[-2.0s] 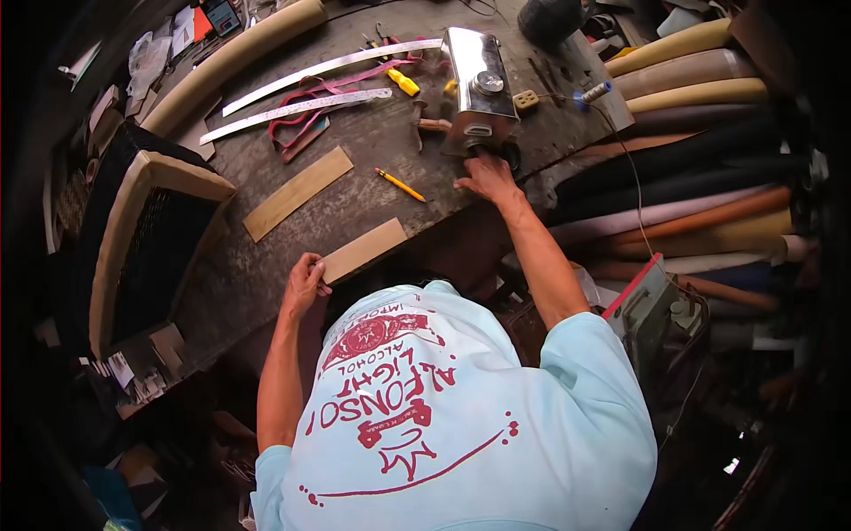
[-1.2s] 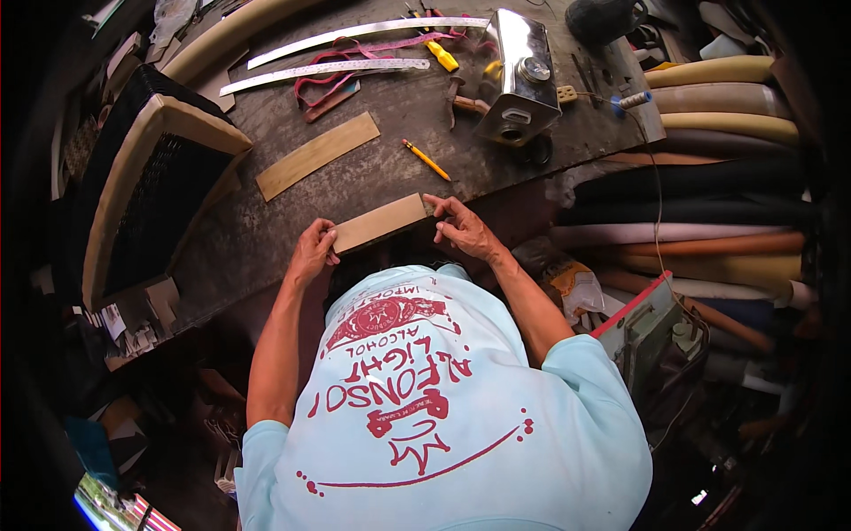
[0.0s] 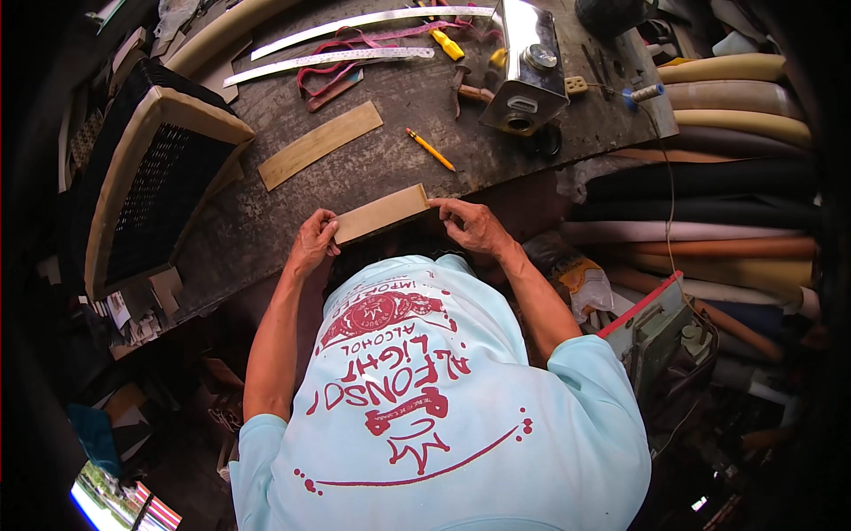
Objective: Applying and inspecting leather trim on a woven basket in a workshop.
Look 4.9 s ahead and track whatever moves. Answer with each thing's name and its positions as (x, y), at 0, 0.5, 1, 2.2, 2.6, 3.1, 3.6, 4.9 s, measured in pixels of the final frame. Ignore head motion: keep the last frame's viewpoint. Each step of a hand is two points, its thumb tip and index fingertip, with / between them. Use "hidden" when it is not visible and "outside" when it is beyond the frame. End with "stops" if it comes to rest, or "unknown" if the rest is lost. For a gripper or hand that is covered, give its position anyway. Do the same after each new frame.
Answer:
right hand: (456, 224)/(438, 207) (451, 211)/(438, 202) (454, 220)/(445, 212) (431, 247)/(430, 214) (413, 252)/(414, 216) (440, 217)/(441, 191) (495, 163)/(513, 151) (400, 250)/(406, 214)

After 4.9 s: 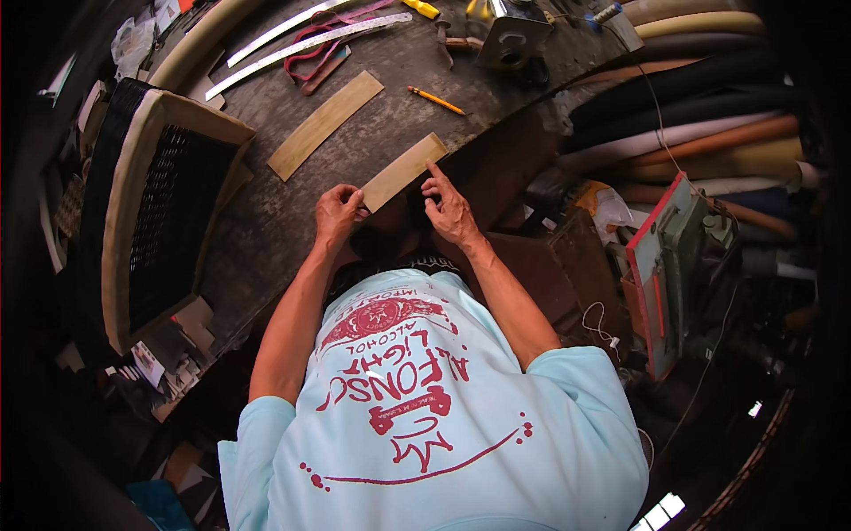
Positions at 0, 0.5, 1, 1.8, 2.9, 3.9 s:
tan leather strip: (403, 173) (405, 172) (405, 171) (404, 172) (402, 175) (406, 132)
left hand: (361, 191)/(363, 193) (366, 190)/(365, 192) (364, 190)/(362, 193) (365, 191)/(362, 194) (363, 194)/(359, 198) (337, 145)/(360, 140)
right hand: (430, 205)/(428, 167) (416, 223)/(407, 185) (400, 237)/(393, 230) (405, 232)/(398, 228) (459, 187)/(453, 180) (428, 119)/(426, 111)

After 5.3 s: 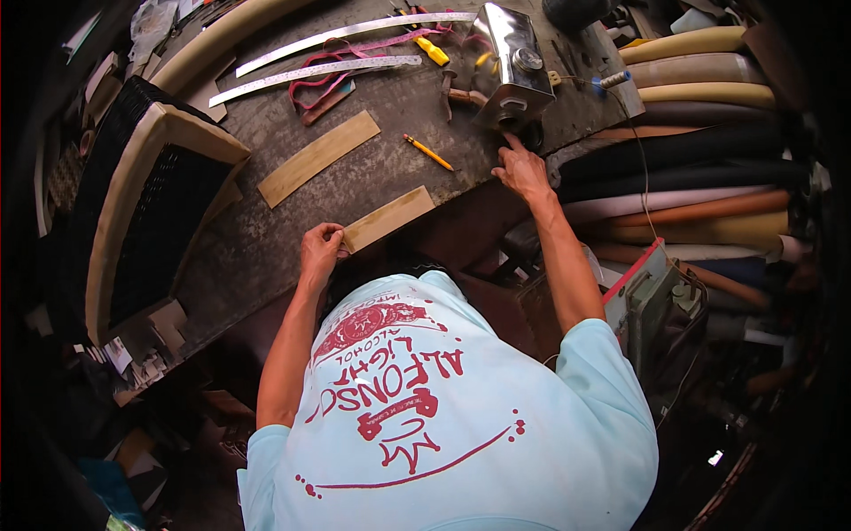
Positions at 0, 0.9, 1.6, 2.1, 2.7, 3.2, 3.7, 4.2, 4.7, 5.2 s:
right hand: (494, 175)/(504, 166) (443, 219)/(438, 211) (441, 242)/(433, 228) (426, 243)/(423, 234) (438, 233)/(435, 226) (434, 239)/(430, 227) (441, 237)/(441, 232) (428, 252)/(426, 250) (437, 241)/(433, 234) (487, 162)/(501, 152)

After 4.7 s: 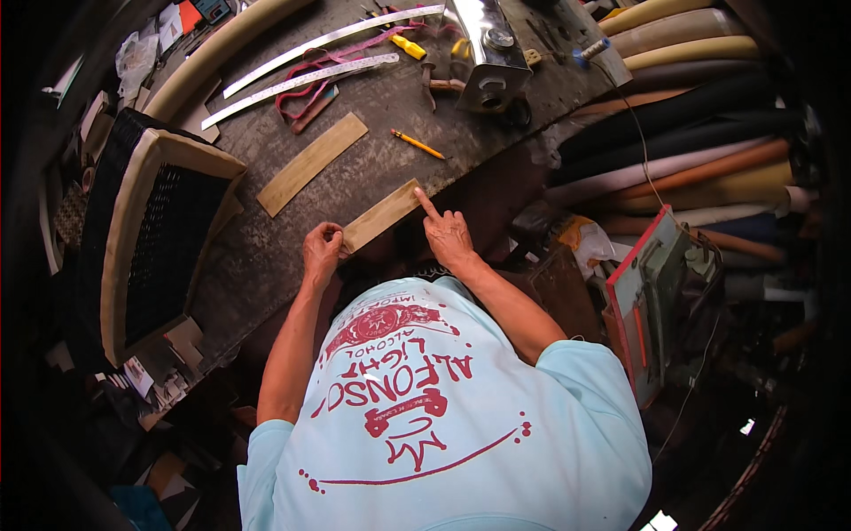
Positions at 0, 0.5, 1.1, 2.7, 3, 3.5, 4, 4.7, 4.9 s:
right hand: (440, 232)/(435, 226) (479, 148)/(491, 136) (455, 174)/(467, 171) (429, 240)/(425, 235) (404, 257)/(399, 253) (476, 144)/(488, 129) (455, 178)/(463, 174) (401, 251)/(397, 241) (393, 268)/(389, 264)

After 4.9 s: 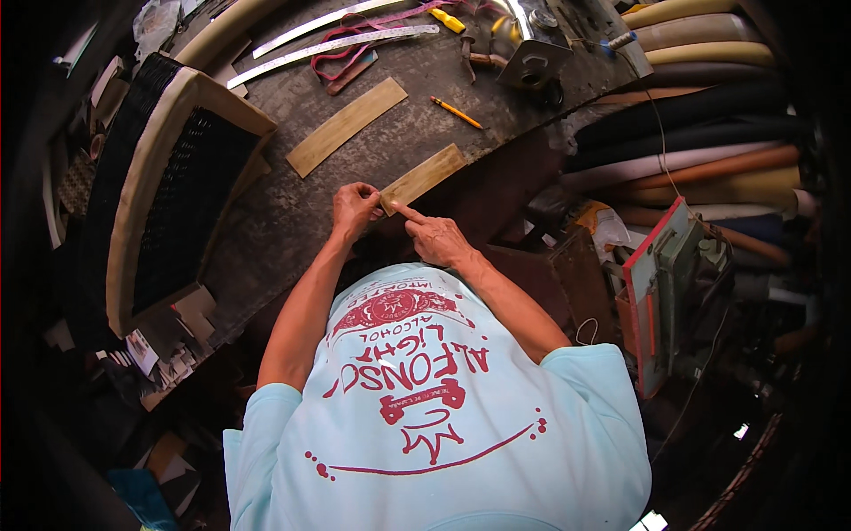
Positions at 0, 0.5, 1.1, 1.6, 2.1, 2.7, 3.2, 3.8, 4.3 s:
right hand: (425, 236)/(421, 231) (430, 236)/(425, 230) (429, 225)/(426, 221) (426, 231)/(424, 226) (445, 226)/(440, 224) (514, 120)/(523, 110) (519, 125)/(532, 114) (417, 233)/(412, 222) (416, 228)/(411, 219)

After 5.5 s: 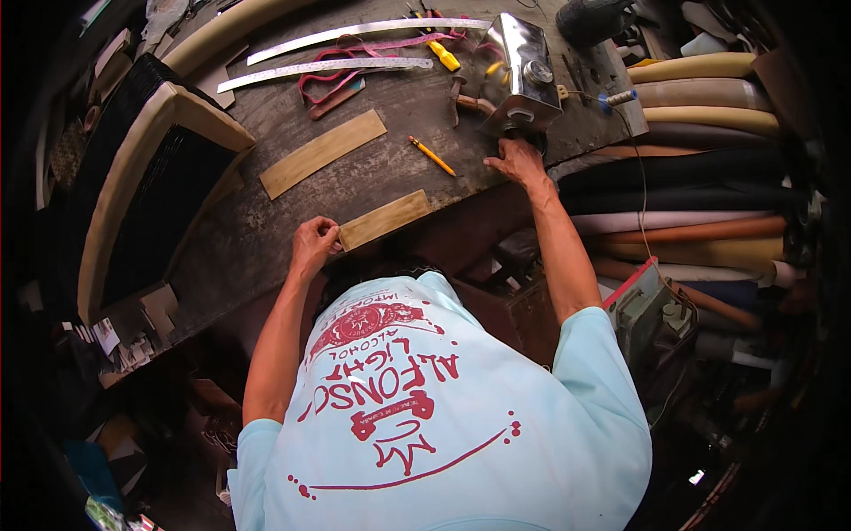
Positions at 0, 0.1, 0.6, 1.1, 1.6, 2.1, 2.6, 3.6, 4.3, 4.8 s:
tan leather strip: (383, 220) (383, 219) (384, 219) (384, 218) (385, 217) (385, 215) (388, 213) (427, 200) (430, 188) (426, 189)
left hand: (337, 226)/(338, 229) (338, 226)/(339, 229) (338, 225)/(340, 227) (338, 224)/(340, 226) (341, 223)/(342, 224) (339, 224)/(340, 224) (341, 227)/(339, 224) (336, 235)/(332, 219) (394, 214)/(391, 198) (388, 214)/(386, 202)
right hand: (488, 163)/(504, 155) (490, 164)/(505, 155) (433, 228)/(436, 223) (399, 249)/(401, 241) (385, 273)/(386, 264) (370, 266)/(366, 259) (370, 264)/(368, 257) (410, 251)/(406, 236) (460, 204)/(464, 194) (457, 215)/(458, 199)

